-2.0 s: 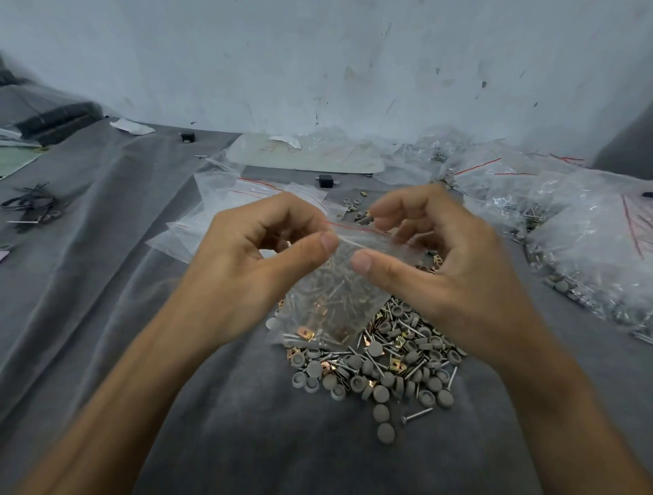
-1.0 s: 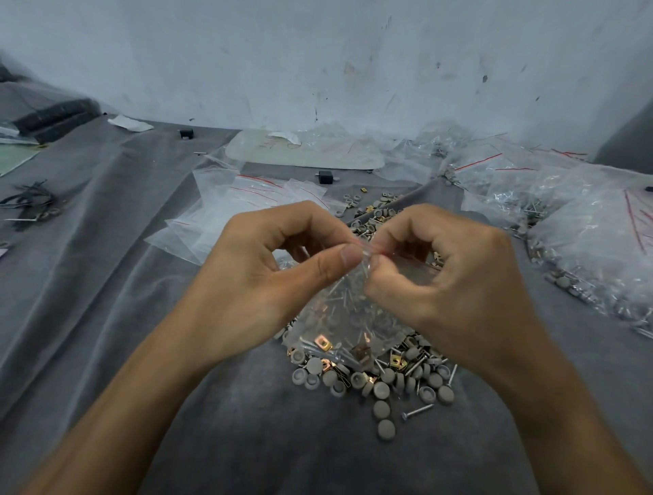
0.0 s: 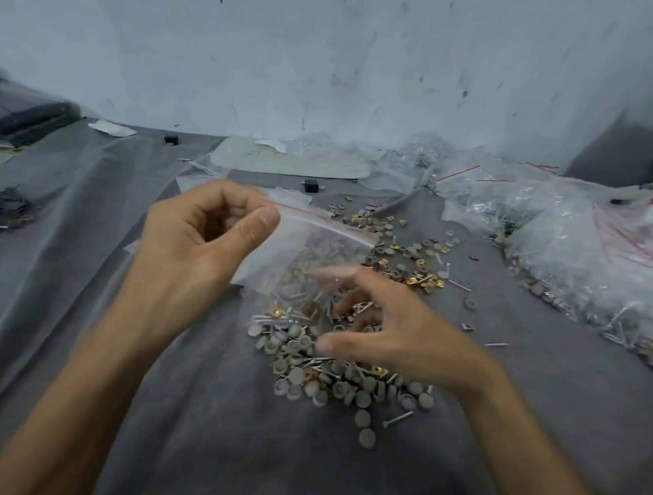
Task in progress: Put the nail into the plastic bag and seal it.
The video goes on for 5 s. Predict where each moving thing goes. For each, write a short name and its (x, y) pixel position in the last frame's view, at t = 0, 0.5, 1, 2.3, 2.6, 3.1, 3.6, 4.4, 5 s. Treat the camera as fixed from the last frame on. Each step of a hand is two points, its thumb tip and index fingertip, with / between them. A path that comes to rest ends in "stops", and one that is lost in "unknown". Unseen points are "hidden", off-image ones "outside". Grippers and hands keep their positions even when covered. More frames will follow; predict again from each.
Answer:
clear zip bag with hardware: (301, 260) (595, 279) (586, 251) stops
clear zip bag with red strip: hidden hidden hidden (316, 297) (303, 314) (292, 304) (304, 308) (295, 306) (279, 311)
right hand: (316, 337)/(310, 281) (572, 295)/(568, 308) (502, 299)/(496, 293) (382, 276)/(372, 272) (321, 323)/(329, 309) (305, 349)/(297, 343) (324, 327)/(323, 329) (293, 346)/(282, 334) (328, 310)/(318, 290)

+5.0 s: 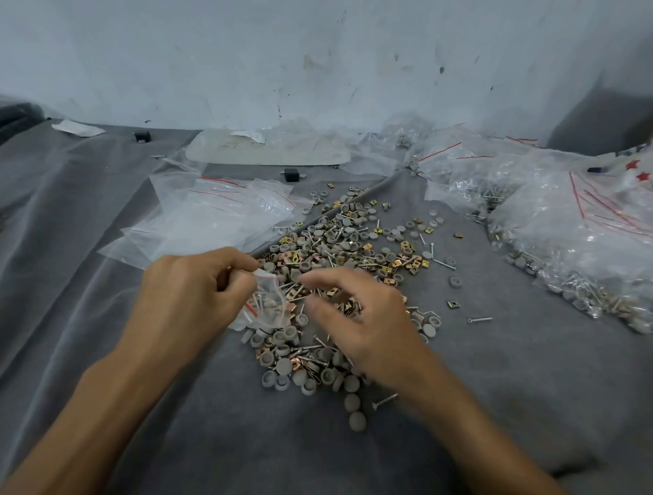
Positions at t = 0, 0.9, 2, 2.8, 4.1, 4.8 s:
clear zip bag with red strip: (260, 303) (274, 295) (272, 300) (267, 285) (275, 292) (273, 289)
left hand: (238, 275)/(258, 268) (256, 276)/(281, 260) (263, 276)/(289, 254) (249, 266)/(276, 245) (258, 270)/(282, 247) (253, 272)/(278, 246)
right hand: (308, 298)/(298, 279) (380, 290)/(372, 282) (291, 295)/(281, 271) (275, 332)/(288, 320) (308, 278)/(298, 267) (321, 326)/(314, 320)

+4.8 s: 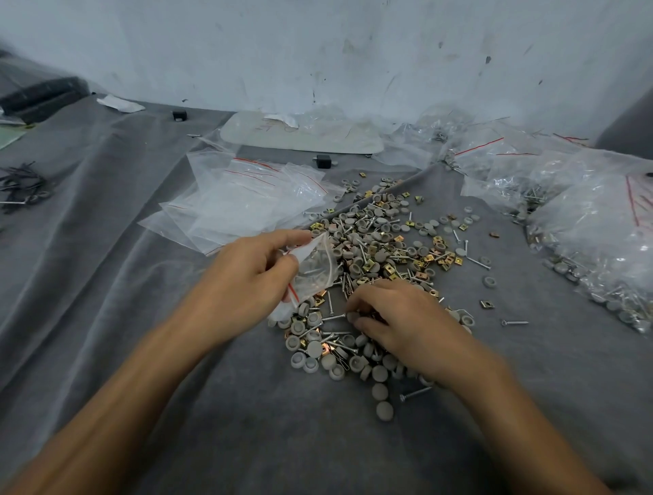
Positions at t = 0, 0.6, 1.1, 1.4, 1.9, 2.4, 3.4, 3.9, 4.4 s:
clear zip bag with red strip: (308, 272) (317, 283) (316, 284) (315, 280) (315, 281) (311, 275) (312, 272) (312, 272) (316, 278)
gray plastic cap: (353, 317) (350, 258) hidden hidden hidden hidden hidden hidden hidden
silver nail: hidden hidden hidden hidden hidden hidden hidden (350, 287) (372, 248)
left hand: (290, 254)/(316, 230) (306, 263)/(332, 243) (308, 261)/(331, 239) (301, 262)/(327, 239) (302, 261)/(326, 237) (295, 257)/(318, 235) (292, 254)/(316, 229) (293, 254)/(317, 231) (300, 257)/(323, 236)
right hand: (351, 313)/(344, 307) (347, 266)/(348, 259) (343, 265)/(335, 250) (354, 285)/(348, 280) (359, 272)/(354, 269) (353, 282)/(347, 277) (341, 320)/(342, 316) (353, 289)/(343, 273) (367, 256)/(357, 244)

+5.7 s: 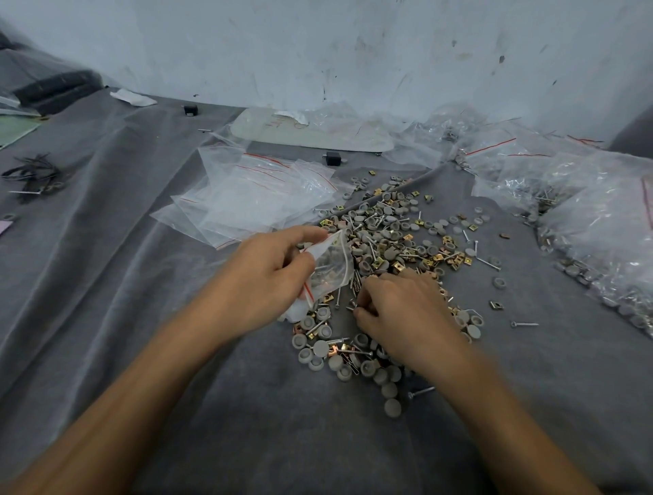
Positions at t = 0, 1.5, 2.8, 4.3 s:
right hand: (352, 301)/(361, 301) (356, 250)/(352, 262) (333, 301)/(339, 294) (378, 284)/(377, 287)

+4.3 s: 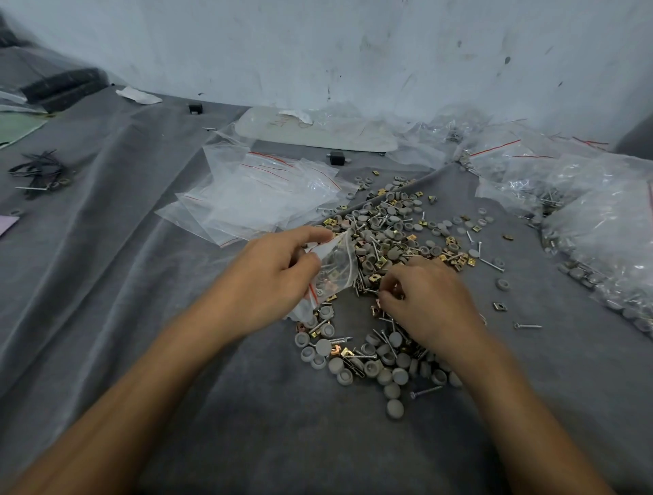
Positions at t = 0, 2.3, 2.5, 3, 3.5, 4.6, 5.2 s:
clear zip bag with red strip: (329, 272) (208, 222) (260, 230) (329, 267) (336, 274) stops
brass square clip: hidden (364, 310) (364, 310) (364, 304) (386, 260) hidden hidden
brass square clip: hidden (377, 307) (377, 307) (377, 307) (377, 307) (385, 272) hidden
left hand: (314, 251)/(338, 230) (180, 180)/(204, 162) (260, 202)/(281, 184) (312, 253)/(337, 236) (327, 261)/(349, 242) (328, 259)/(349, 240) (323, 258)/(345, 238)
right hand: (381, 284)/(380, 286) (385, 269)/(375, 266) (386, 274)/(376, 271) (358, 301)/(360, 289) (391, 263)/(388, 260) (384, 274)/(381, 269) (400, 246)/(401, 241)

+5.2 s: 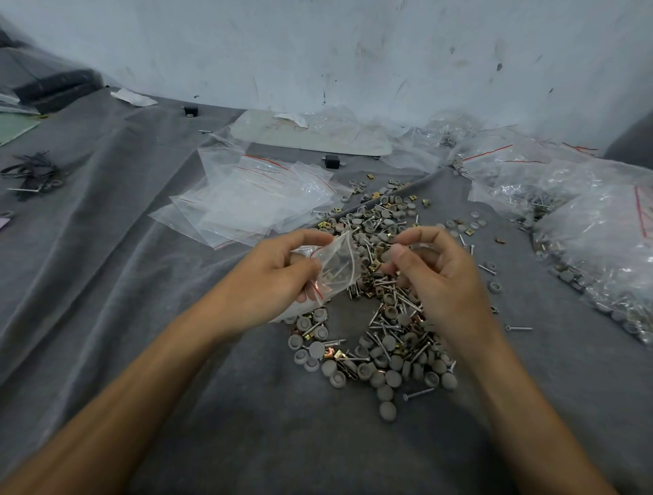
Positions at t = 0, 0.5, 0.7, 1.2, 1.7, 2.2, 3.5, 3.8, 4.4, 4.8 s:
clear zip bag with red strip: (330, 272) (325, 270) (326, 270) (326, 270) (331, 276) (327, 271) (326, 270) (312, 257) stops
copper square clip: (330, 352) (330, 352) (330, 353) (329, 343) (357, 262) hidden hidden hidden hidden hidden
left hand: (317, 260)/(338, 240) (311, 256)/(334, 237) (312, 257)/(334, 239) (316, 259)/(337, 239) (323, 264)/(343, 244) (318, 261)/(339, 239) (314, 257)/(336, 239) (295, 243)/(317, 220) stops
right hand: (393, 249)/(394, 244) (325, 348)/(330, 339) (324, 348)/(332, 346) (324, 343)/(337, 340) (365, 264)/(366, 267) (329, 349)/(340, 342) (376, 265)/(374, 255) (359, 285)/(351, 276) (347, 296)/(351, 279) (355, 272)/(368, 258)

